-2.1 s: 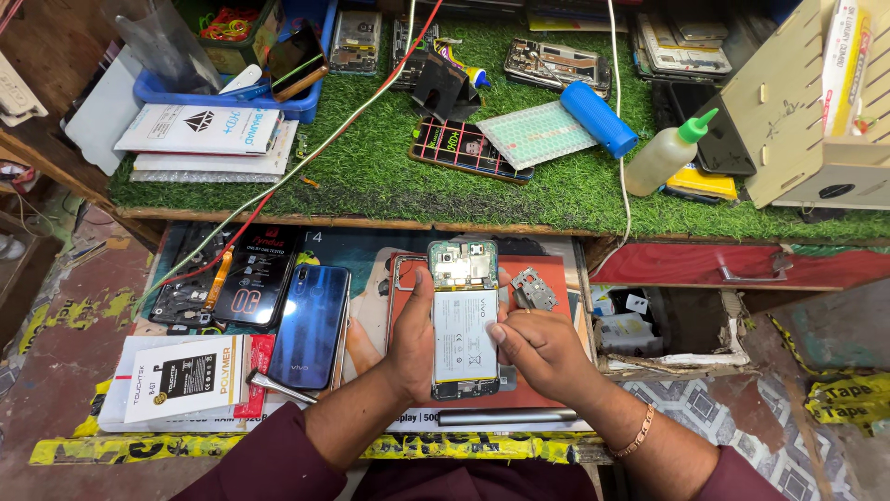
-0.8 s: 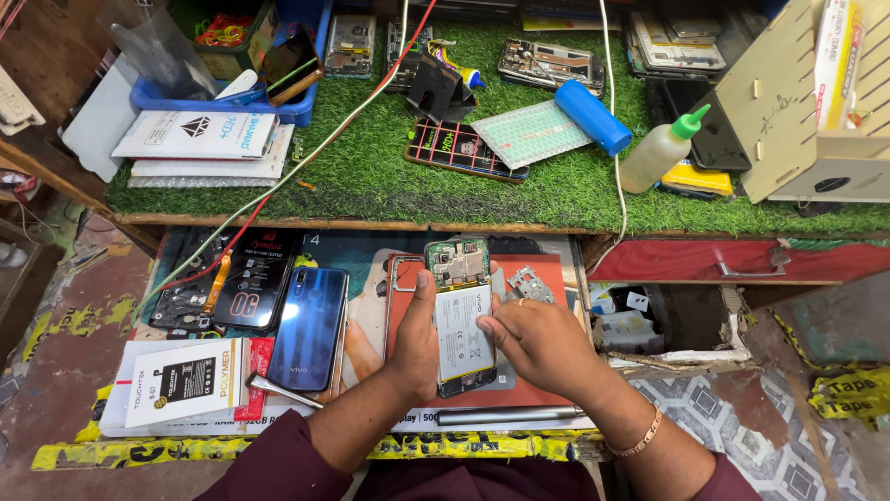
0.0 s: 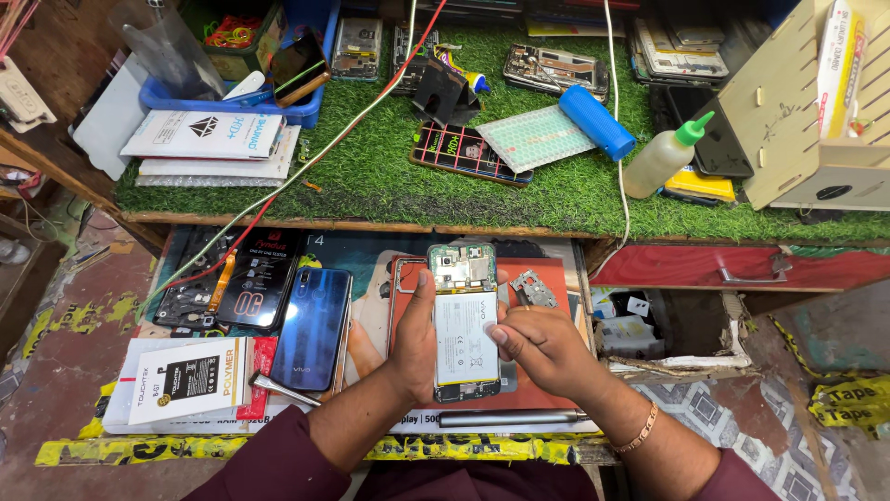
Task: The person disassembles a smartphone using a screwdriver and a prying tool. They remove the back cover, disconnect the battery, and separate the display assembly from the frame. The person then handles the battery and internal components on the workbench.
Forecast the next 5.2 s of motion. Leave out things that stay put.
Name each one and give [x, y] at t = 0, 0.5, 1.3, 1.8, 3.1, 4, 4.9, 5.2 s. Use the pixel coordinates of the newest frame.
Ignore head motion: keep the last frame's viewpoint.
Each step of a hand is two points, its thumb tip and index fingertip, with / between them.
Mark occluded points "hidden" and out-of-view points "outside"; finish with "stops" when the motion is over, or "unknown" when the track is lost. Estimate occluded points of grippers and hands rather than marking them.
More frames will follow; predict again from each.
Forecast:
smartphone chassis with metal frame: [464, 321] [465, 322] [463, 316] [462, 316] [462, 304] [467, 310] [451, 291] [452, 298]
white phone battery: [466, 337] [465, 338] [463, 333] [463, 333] [469, 324] [473, 334] [443, 333] [471, 318]
left hand: [420, 268]/[502, 274] [418, 267]/[503, 278] [415, 261]/[505, 274] [413, 262]/[502, 273] [413, 278]/[485, 263] [419, 277]/[495, 268] [404, 277]/[466, 267] [400, 268]/[470, 251]
right hand: [496, 332]/[507, 353] [499, 332]/[511, 358] [501, 329]/[506, 351] [503, 329]/[506, 352] [489, 317]/[498, 322] [479, 328]/[483, 328] [445, 372]/[455, 329] [491, 325]/[479, 315]

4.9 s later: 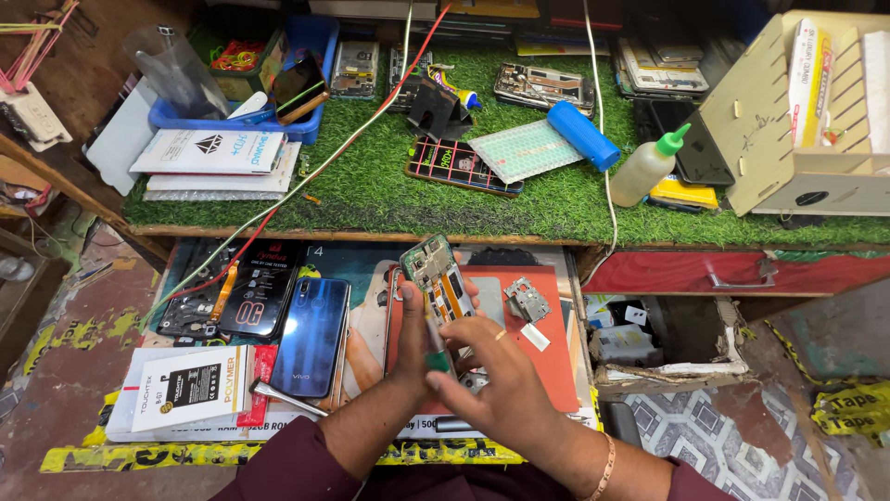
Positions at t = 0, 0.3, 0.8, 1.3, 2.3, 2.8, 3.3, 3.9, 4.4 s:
white phone battery: [435, 338] [463, 325] [525, 320] [518, 302] [517, 294] [522, 311] [518, 300] [521, 290] [517, 308]
left hand: [398, 286]/[458, 276] [394, 277]/[461, 260] [388, 271]/[464, 257] [382, 269]/[457, 263] [393, 272]/[457, 270] [394, 270]/[459, 270] [398, 273]/[463, 274] [398, 274]/[457, 270] [399, 273]/[457, 270]
right hand: [438, 376]/[447, 334] [483, 331]/[471, 322] [534, 292]/[481, 284] [549, 273]/[490, 274] [552, 273]/[512, 268] [525, 303]/[508, 279] [526, 303]/[512, 277] [513, 326]/[515, 266] [533, 292]/[501, 287]

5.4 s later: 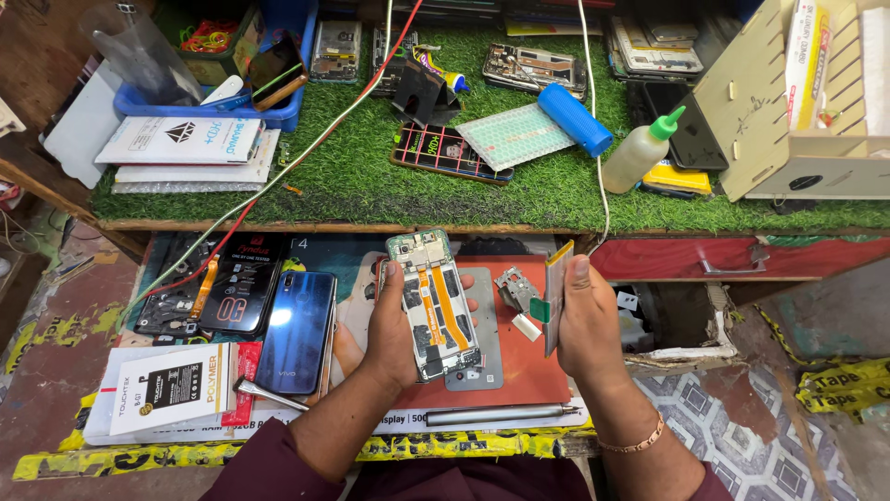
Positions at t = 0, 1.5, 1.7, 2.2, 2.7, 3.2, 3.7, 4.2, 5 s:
smartphone chassis with metal frame: [432, 302] [427, 295] [426, 295] [426, 280] [459, 296] [464, 315] [467, 318] [438, 289] [438, 261]
white phone battery: [555, 298] [526, 278] [530, 274] [561, 365] [528, 389] stops
orange flex cable: [428, 308] [421, 301] [422, 302] [421, 287] [452, 304] [457, 325] [458, 327] hidden hidden
left hand: [390, 264]/[447, 258] [375, 259]/[440, 255] [378, 258]/[442, 255] [363, 242]/[440, 233] [421, 252]/[487, 272] [429, 271]/[484, 281] [435, 273]/[487, 294] [389, 246]/[461, 264] [434, 263]/[452, 240]
right hand: [584, 260]/[550, 287] [541, 278]/[537, 256] [544, 275]/[541, 254] [559, 345]/[540, 329] [505, 305]/[506, 296] [462, 283]/[464, 274] [470, 288]/[472, 277] [479, 329]/[483, 307] [472, 314]/[472, 304]

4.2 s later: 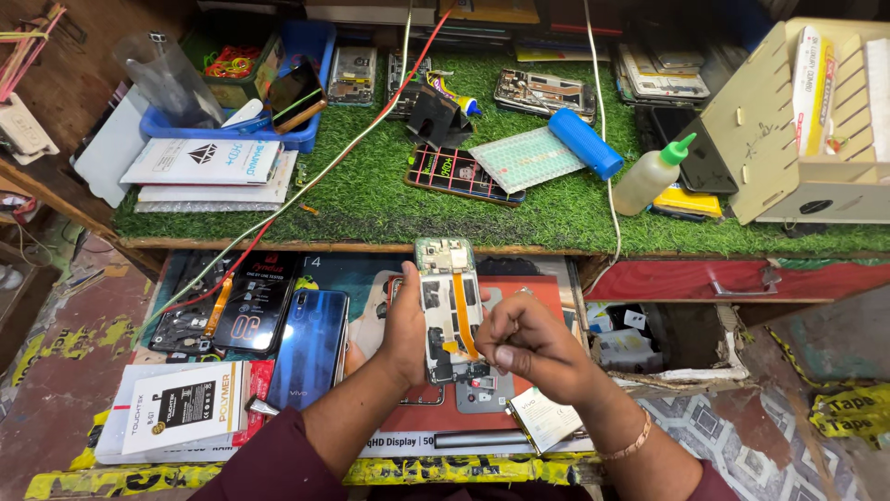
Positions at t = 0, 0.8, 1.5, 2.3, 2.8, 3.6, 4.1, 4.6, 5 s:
smartphone chassis with metal frame: [451, 309] [452, 282] [473, 294] [550, 281] [593, 272] [592, 286] [586, 283] [582, 274] [588, 254]
yellow-backed display panel: hidden [438, 277] [460, 289] [448, 284] [432, 280] [414, 278] [407, 271] [398, 257] [365, 222]
left hand: [404, 266]/[474, 284] [450, 284]/[465, 261] [480, 337]/[461, 243] [467, 345]/[450, 232] [469, 339]/[442, 230] [434, 315]/[433, 240] [401, 290]/[433, 226] [365, 262]/[430, 229] [333, 210]/[396, 210]
right hand: [494, 351]/[498, 329] [486, 335]/[486, 325] [490, 361]/[488, 282] [523, 349]/[530, 260] [547, 336]/[556, 247] [576, 327]/[555, 250] [596, 323]/[548, 248] [600, 309]/[546, 245] [630, 274]/[550, 241]

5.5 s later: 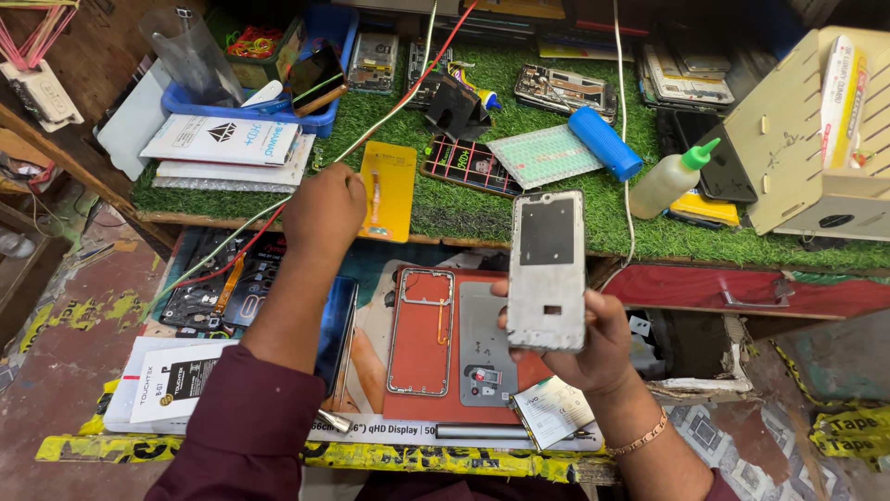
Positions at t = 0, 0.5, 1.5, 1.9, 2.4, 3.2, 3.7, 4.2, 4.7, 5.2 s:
smartphone chassis with metal frame: [547, 270] [527, 329] [539, 302] [552, 298] [579, 282] [554, 328] [589, 317] [569, 330] [575, 332] [504, 288]
left hand: [355, 177]/[350, 181] [502, 295]/[497, 291] [500, 305]/[491, 300] [493, 298]/[477, 298] [496, 308]/[487, 299] [491, 296]/[478, 292] [493, 302]/[481, 299] [492, 295]/[483, 290] [490, 287]/[485, 282] [491, 275]/[511, 246]
right hand: [595, 291]/[521, 268] [548, 380]/[500, 299] [554, 353]/[517, 297] [566, 347]/[519, 292] [564, 339]/[544, 270] [517, 365]/[549, 271] [525, 344]/[570, 265] [521, 359]/[554, 279] [522, 358]/[558, 276] [525, 326]/[504, 332]

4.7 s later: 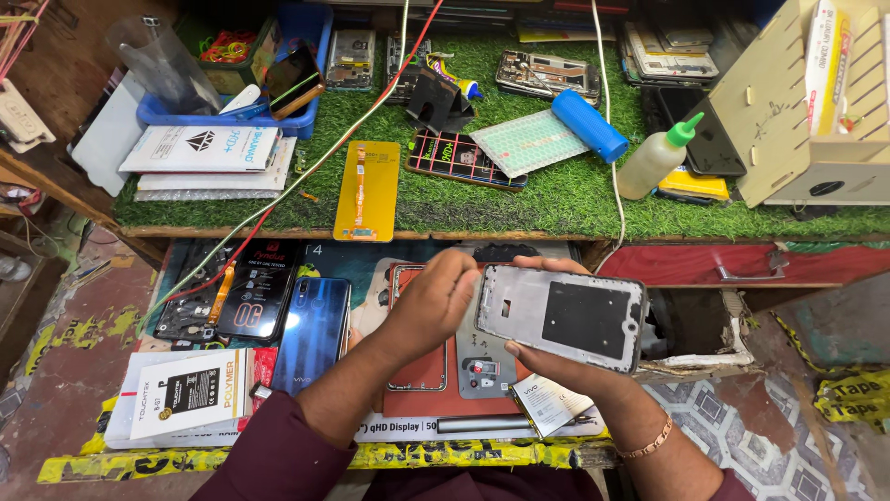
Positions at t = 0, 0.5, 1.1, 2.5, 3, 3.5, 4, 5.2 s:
smartphone chassis with metal frame: [559, 317] [489, 279] [461, 258] [478, 289] [465, 282] [446, 283] [440, 284] [448, 289]
blue-handled screwdriver tool: [588, 125] [588, 125] [570, 108] [517, 455] [519, 462] [503, 460] [497, 457] [495, 450]
left hand: [475, 279]/[470, 274] [473, 266]/[493, 237] [425, 230]/[490, 230] [420, 269]/[502, 263] [411, 270]/[496, 262] [386, 275]/[480, 261] [382, 282]/[457, 236] [389, 286]/[471, 242]
right hand: [509, 347]/[540, 263] [513, 315]/[492, 323] [569, 132]/[586, 108] [519, 437]/[496, 425] [509, 472]/[515, 427] [495, 471]/[494, 436] [487, 468]/[484, 432] [485, 459]/[487, 427]

